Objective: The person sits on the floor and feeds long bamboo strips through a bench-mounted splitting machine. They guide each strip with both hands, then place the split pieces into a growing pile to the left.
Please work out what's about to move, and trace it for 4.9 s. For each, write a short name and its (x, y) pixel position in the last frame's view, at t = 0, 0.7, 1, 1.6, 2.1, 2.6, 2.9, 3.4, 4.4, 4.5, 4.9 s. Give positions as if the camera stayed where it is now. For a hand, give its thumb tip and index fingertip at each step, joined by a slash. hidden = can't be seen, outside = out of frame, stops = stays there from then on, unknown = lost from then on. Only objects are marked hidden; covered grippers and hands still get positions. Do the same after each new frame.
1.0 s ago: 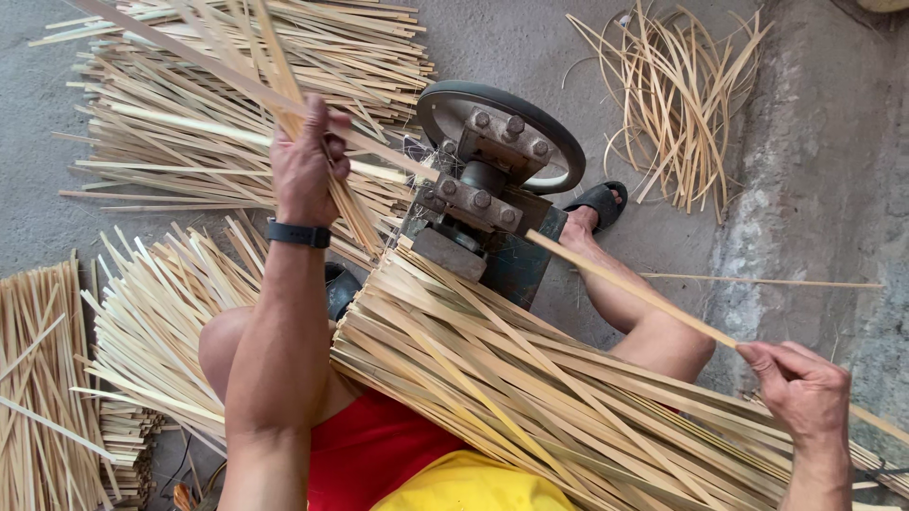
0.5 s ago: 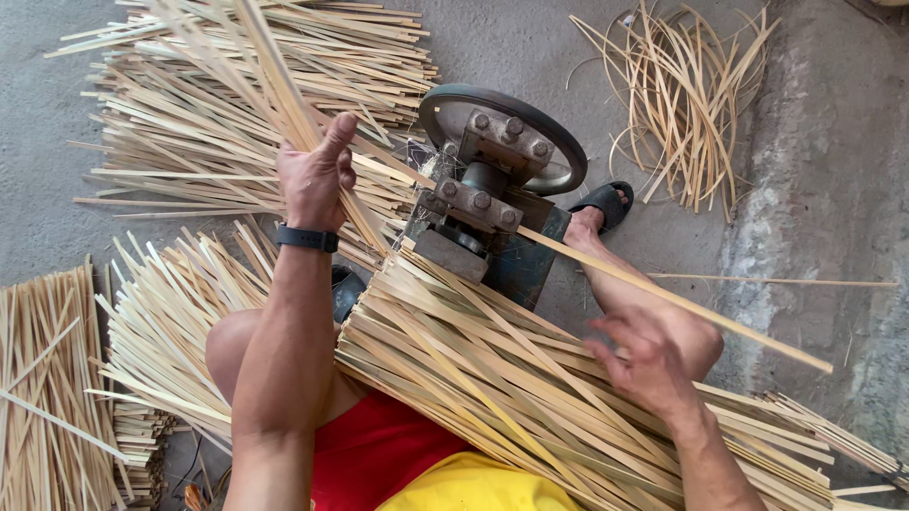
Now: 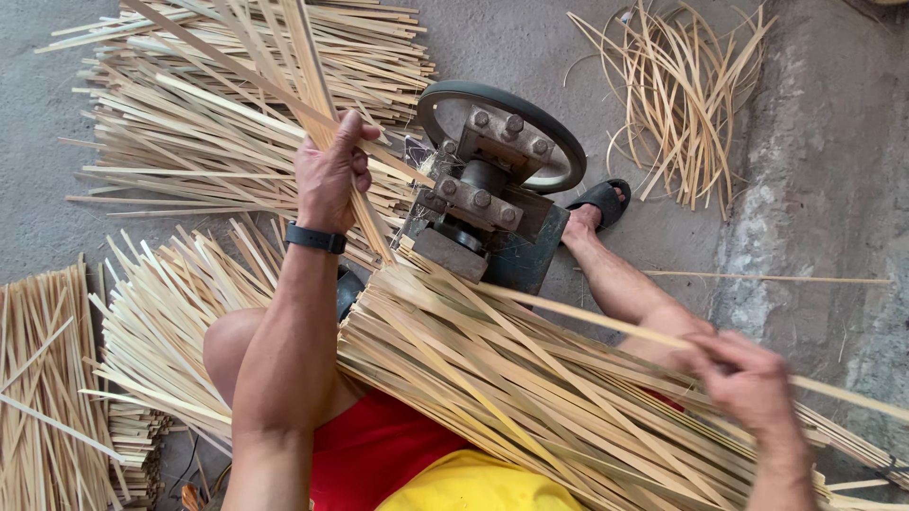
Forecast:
bunch of split bamboo strips: (318, 114) (285, 108) (315, 111) (238, 107) (294, 118) (324, 130) (280, 115) (290, 119) (265, 109) (274, 106) (310, 116)
long bamboo strip: (696, 349) (592, 259) (395, 162) hidden hidden hidden hidden hidden hidden hidden hidden
long bamboo strip: hidden hidden (606, 374) (715, 313) (662, 293) (375, 157) hidden hidden hidden hidden hidden
long bamboo strip: hidden hidden hidden hidden hidden (692, 344) (711, 313) (517, 230) hidden hidden hidden
long bamboo strip: hidden hidden hidden hidden hidden hidden hidden hidden (686, 304) (645, 282) (420, 174)
left hand: (351, 114)/(355, 118) (332, 109)/(321, 107) (354, 111)/(349, 111) (266, 92)/(272, 114) (339, 112)/(319, 108) (355, 119)/(349, 117) (293, 102)/(300, 111) (328, 110)/(319, 112) (310, 108)/(293, 107) (329, 113)/(308, 110) (351, 115)/(338, 116)
right hand: (685, 358)/(691, 341) (596, 340)/(606, 319) (589, 377)/(590, 360) (683, 307)/(689, 292) (613, 307)/(617, 289) (664, 344)/(665, 330) (712, 318)/(719, 306) (578, 352)/(578, 346) (651, 308)/(657, 290) (617, 314)/(623, 294) (637, 336)/(639, 333)

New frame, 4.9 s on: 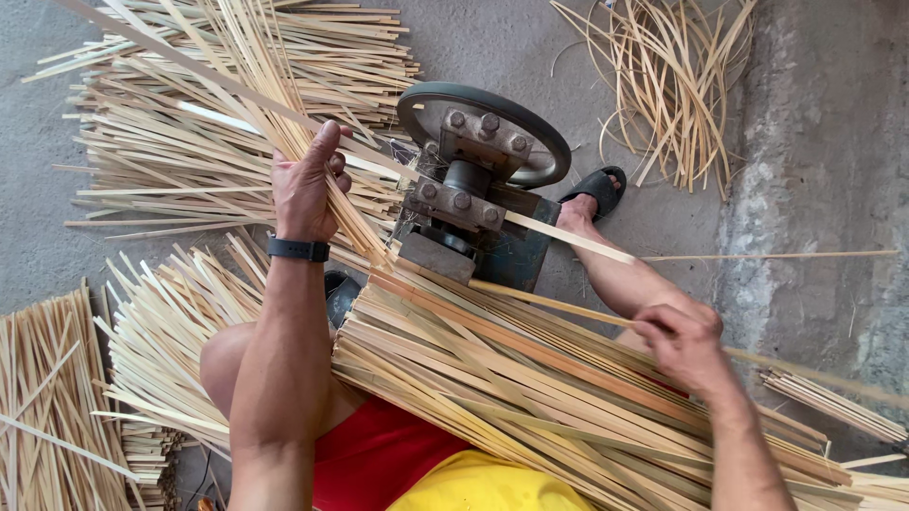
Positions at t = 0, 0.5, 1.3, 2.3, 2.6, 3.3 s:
bunch of split bamboo strips: (288, 128) (247, 121) (286, 128) (296, 130) (276, 125) (280, 127)
long bamboo strip: (689, 341) (710, 310) (224, 88) hidden hidden hidden
long bamboo strip: hidden hidden (693, 323) (353, 156) (208, 90) hidden
long bamboo strip: hidden hidden hidden (672, 341) (656, 348) (705, 302)
left hand: (330, 124)/(318, 126) (264, 110)/(273, 124) (316, 118)/(314, 121) (332, 124)/(323, 123) (307, 117)/(302, 123) (329, 134)/(306, 122)
right hand: (637, 326)/(638, 323) (652, 285)/(654, 277) (706, 335)/(708, 318) (646, 340)/(643, 326) (642, 346)/(641, 334) (639, 311)/(646, 300)

